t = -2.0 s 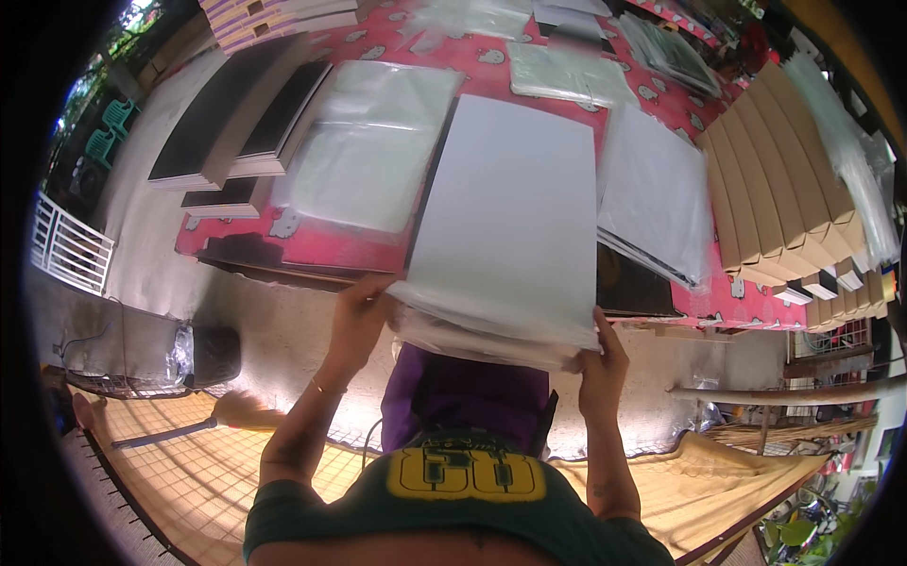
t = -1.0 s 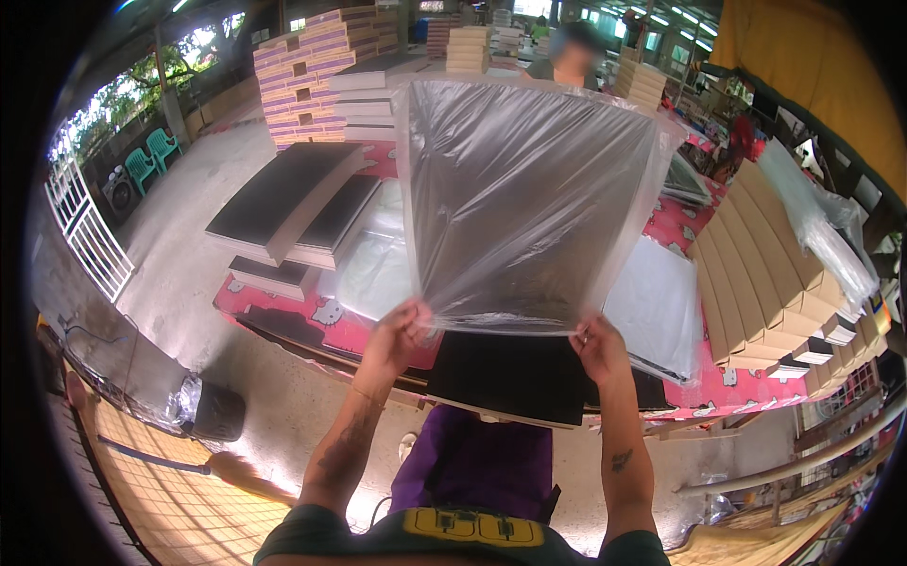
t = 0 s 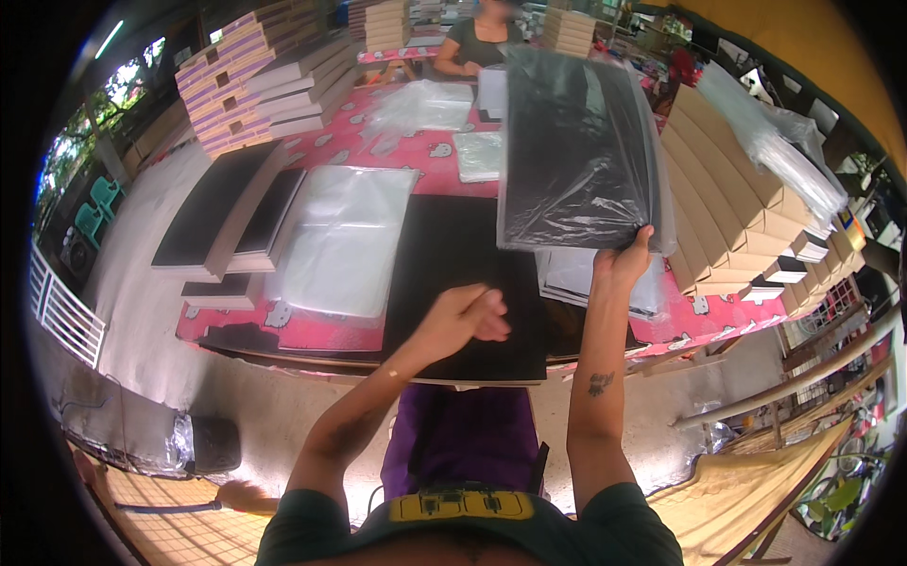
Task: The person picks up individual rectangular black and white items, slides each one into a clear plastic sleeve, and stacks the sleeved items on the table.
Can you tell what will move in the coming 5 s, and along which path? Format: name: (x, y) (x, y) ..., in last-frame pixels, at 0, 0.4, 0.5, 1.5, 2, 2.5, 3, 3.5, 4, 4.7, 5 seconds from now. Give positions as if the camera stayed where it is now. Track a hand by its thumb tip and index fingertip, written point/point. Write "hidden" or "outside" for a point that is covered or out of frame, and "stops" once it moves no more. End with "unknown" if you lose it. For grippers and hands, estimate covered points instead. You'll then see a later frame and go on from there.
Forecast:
black and white board: (578, 153) (600, 235) (604, 237) (581, 233) stops
clear plastic sleeve: (581, 153) (600, 235) (604, 237) (581, 233) stops
clear plastic sleeve: (344, 241) (344, 241) (353, 233) (490, 314) (515, 281) (517, 294) (484, 305) (446, 315) (440, 340) (448, 359) (441, 345)
left hand: (483, 291)/(490, 299) (329, 277)/(327, 278) (325, 267)/(325, 268) (297, 242)/(306, 252) (372, 251)/(365, 236) (252, 235)/(258, 235) (426, 296)/(429, 282) (383, 275)/(382, 270) (418, 339)/(413, 328) (384, 295)/(407, 299) (328, 280)/(372, 300)
right hand: (650, 226)/(648, 214) (644, 283)/(645, 283) (652, 286)/(651, 285) (594, 287)/(574, 278) (558, 304)/(564, 280) (672, 302)/(656, 285) (458, 327)/(458, 295) (515, 337)/(508, 307) (453, 364)/(462, 343) (564, 388)/(542, 381) (560, 414)/(538, 405)

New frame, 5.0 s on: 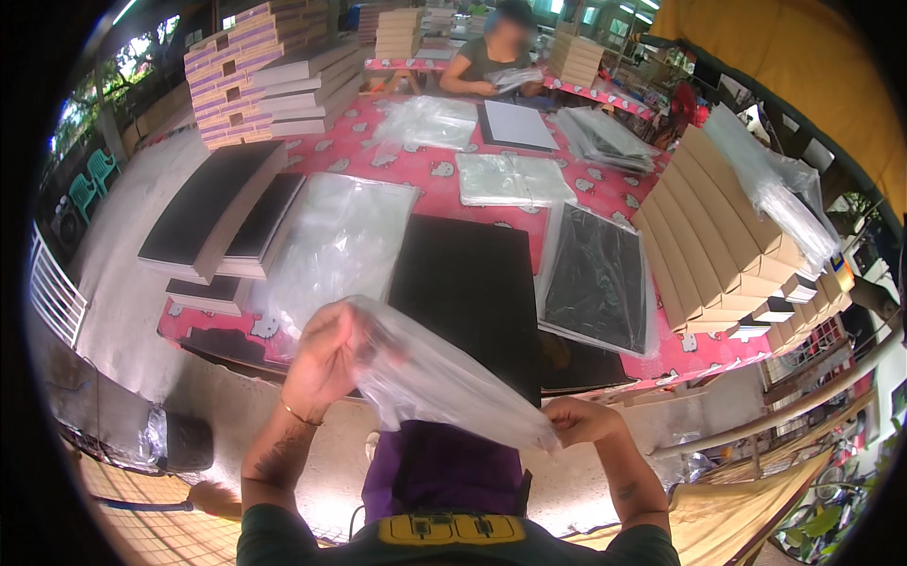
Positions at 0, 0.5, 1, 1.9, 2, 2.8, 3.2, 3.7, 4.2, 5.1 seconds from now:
black and white board: (465, 301) (465, 301) (466, 316) (474, 188) (473, 188) (585, 218) (590, 274) (574, 283) stops
clear plastic sleeve: (442, 382) (463, 419) (460, 419) (474, 189) (473, 189) (585, 218) (590, 274) (574, 283) stops
clear plastic sleeve: (333, 255) (333, 255) (333, 255) (333, 255) (333, 255) (333, 255) (312, 267) (444, 310) (457, 312) (429, 386)
left hand: (327, 310)/(373, 335) (366, 413)/(365, 407) (363, 414)/(369, 391) (358, 286)/(356, 265) (380, 259)/(375, 230) (387, 335)/(394, 324) (321, 293)/(313, 286) (465, 301)/(460, 252) (493, 381)/(494, 354) (434, 373)/(455, 365)
right hand: (550, 448)/(528, 438) (559, 439)/(553, 423) (550, 424)/(552, 408) (548, 294)/(542, 287) (550, 278)/(544, 269) (631, 302)/(634, 292) (640, 326)/(642, 328) (524, 288)/(513, 283) (516, 310)/(523, 306) (452, 433)/(432, 424)

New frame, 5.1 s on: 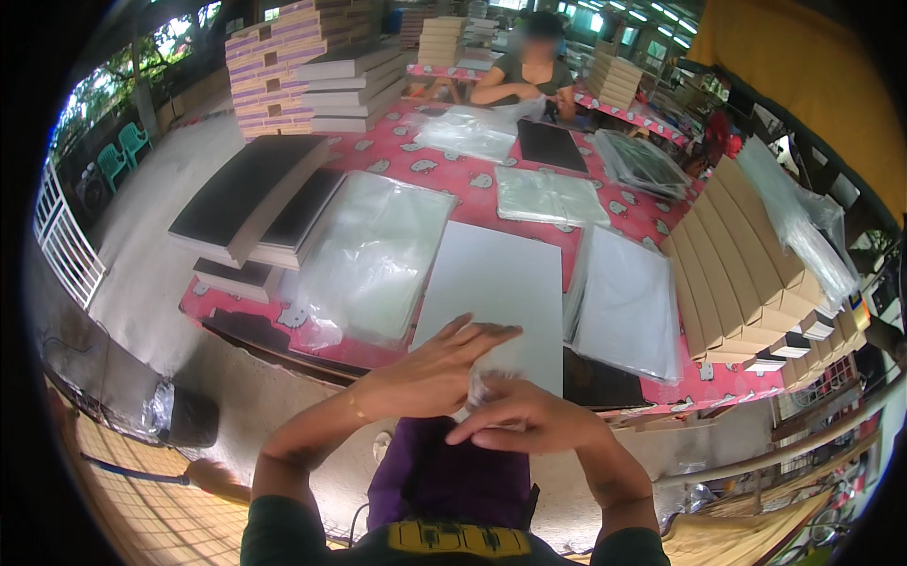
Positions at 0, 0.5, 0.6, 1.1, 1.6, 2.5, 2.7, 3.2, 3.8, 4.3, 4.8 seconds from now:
black and white board: (493, 300) (493, 300) (493, 300) (493, 300) (493, 300) (496, 367) (521, 198) (522, 198) (612, 193) (635, 299) (634, 306)
clear plastic sleeve: (482, 389) (506, 390) (485, 418) (426, 383) (490, 414) (484, 411) (522, 205) (524, 199) (618, 199) (637, 299) (634, 306)
left hand: (467, 379)/(488, 373) (464, 398)/(467, 390) (455, 383)/(460, 379) (416, 326)/(432, 353) (417, 418)/(416, 421) (329, 366)/(346, 330) (350, 202)/(372, 176) (414, 274)/(415, 265) (547, 244)/(548, 251) (361, 299)/(360, 295) (345, 294)/(344, 291)
right hand: (482, 438)/(462, 428) (636, 354)/(624, 367) (597, 386)/(586, 393) (571, 397)/(567, 403) (632, 421)/(600, 410) (663, 422)/(661, 381) (677, 261)/(661, 235) (576, 305)/(571, 307) (661, 294)/(660, 279) (664, 350)/(664, 353) (613, 344)/(627, 331)

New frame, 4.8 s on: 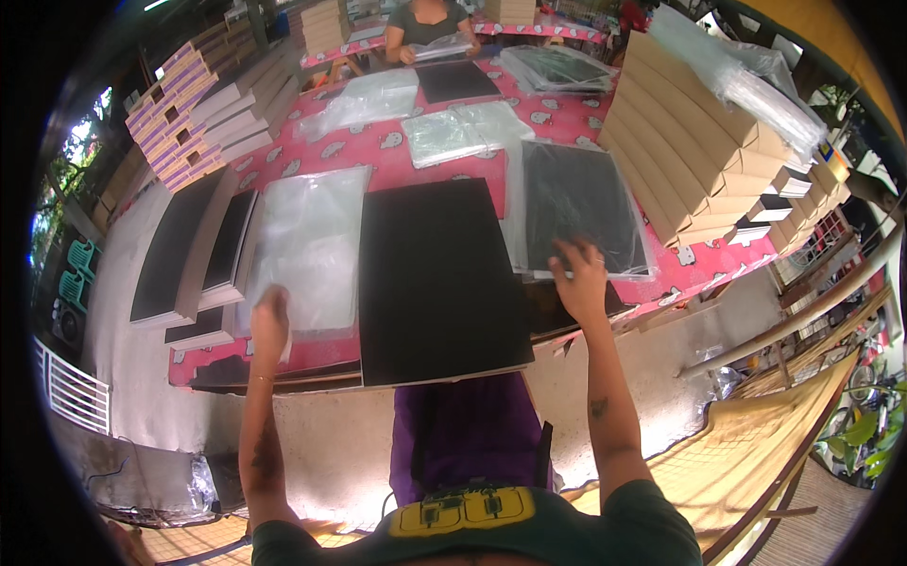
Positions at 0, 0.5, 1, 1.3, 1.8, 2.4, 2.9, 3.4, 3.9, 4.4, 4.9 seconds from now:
clear plastic sleeve: (308, 255) (352, 268) (432, 248) (430, 251) (614, 250) (482, 272) (433, 335) (403, 354) (483, 354) (427, 268) (393, 349)
clear plastic sleeve: hidden (300, 263) (290, 277) (293, 279) (275, 268) (288, 273) stops
left hand: (290, 301)/(290, 299) (379, 286)/(378, 272) (320, 264)/(314, 253) (444, 226)/(436, 232) (286, 278)/(284, 269) (437, 256)/(434, 254) (378, 337)/(385, 330) (314, 329)/(324, 332) (388, 352)/(412, 364) (301, 215)/(308, 230) (309, 336)/(332, 330)
right hand: (568, 255)/(579, 238) (410, 271)/(398, 277) (502, 217)/(496, 211) (495, 233)/(486, 227) (719, 223)/(709, 209) (473, 270)/(476, 269) (505, 316)/(491, 280) (552, 327)/(555, 315) (589, 310)/(558, 294) (588, 231)/(546, 214) (567, 359)/(542, 345)

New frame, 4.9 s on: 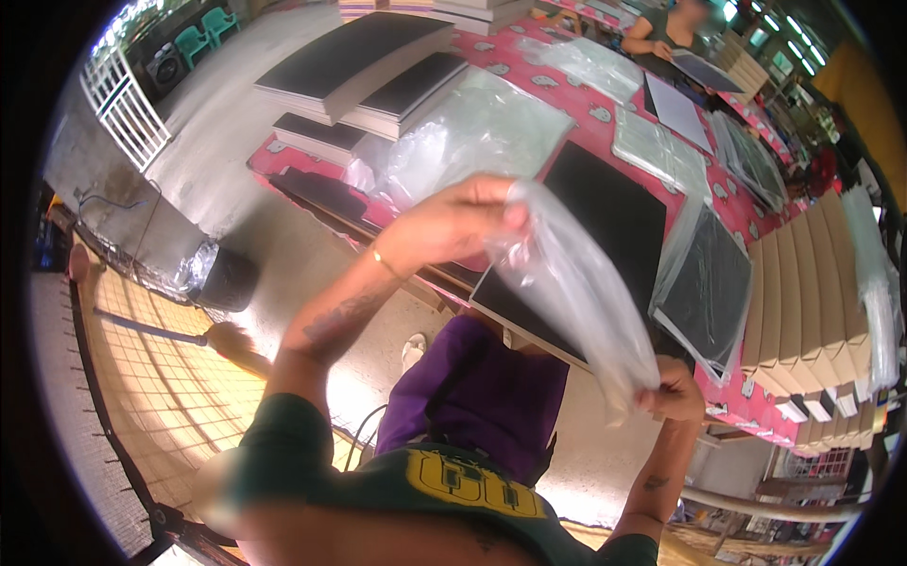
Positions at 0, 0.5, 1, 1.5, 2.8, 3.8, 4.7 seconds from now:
black and white board: (588, 248) (593, 253) (660, 303) (661, 143) (714, 288) (737, 299) (737, 299)
clear plastic sleeve: (578, 294) (551, 351) (663, 342) (667, 144) (713, 288) (737, 299) (737, 299)
clear plastic sleeve: (446, 153) (446, 153) (446, 153) (446, 153) (484, 156) (563, 281) (560, 329)
left hand: (516, 225)/(535, 236) (460, 313)/(475, 282) (431, 197)/(472, 156) (507, 182)/(513, 179) (456, 142)/(437, 151) (598, 250)/(594, 237) (537, 295)/(547, 289)
right hand: (656, 400)/(645, 374) (609, 402)/(629, 369) (755, 394)/(759, 358) (669, 288)/(666, 273) (738, 356)/(732, 361) (642, 297)/(633, 284) (614, 363)/(608, 337)

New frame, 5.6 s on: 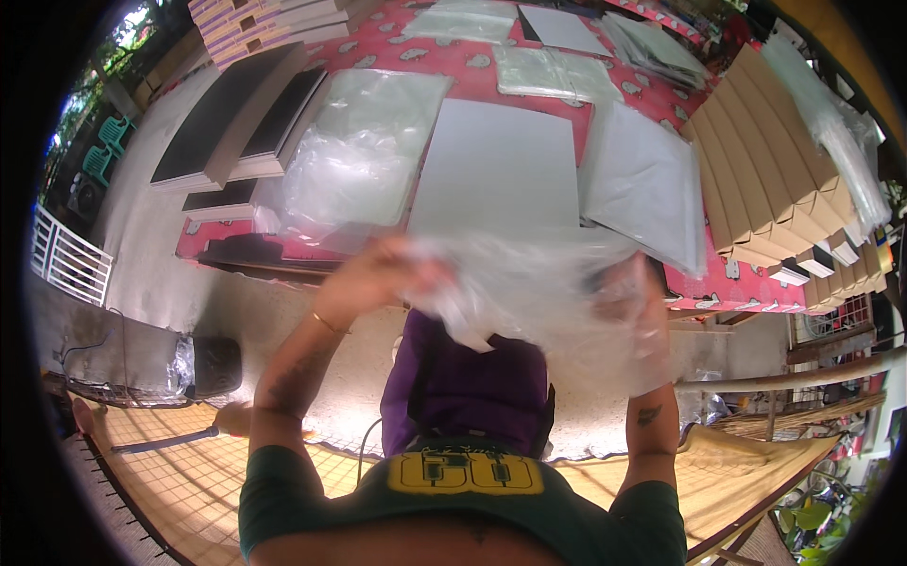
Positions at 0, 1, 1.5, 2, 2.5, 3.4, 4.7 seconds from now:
black and white board: (496, 184) (495, 213) (506, 211) (506, 47) (510, 66) (507, 25) (642, 182)
clear plastic sleeve: (539, 297) (482, 325) (514, 325) (510, 44) (508, 64) (513, 17) (645, 182)
left hand: (414, 246)/(440, 257) (387, 304)/(399, 282) (428, 322)/(426, 303) (275, 86)/(304, 52) (401, 140)/(399, 119) (435, 76)/(444, 76) (562, 202)/(562, 164)
right hand: (615, 294)/(590, 293) (574, 341)/(585, 306) (607, 311)/(612, 293) (718, 124)/(697, 87) (594, 161)/(595, 148) (694, 123)/(687, 111) (695, 266)/(703, 264)

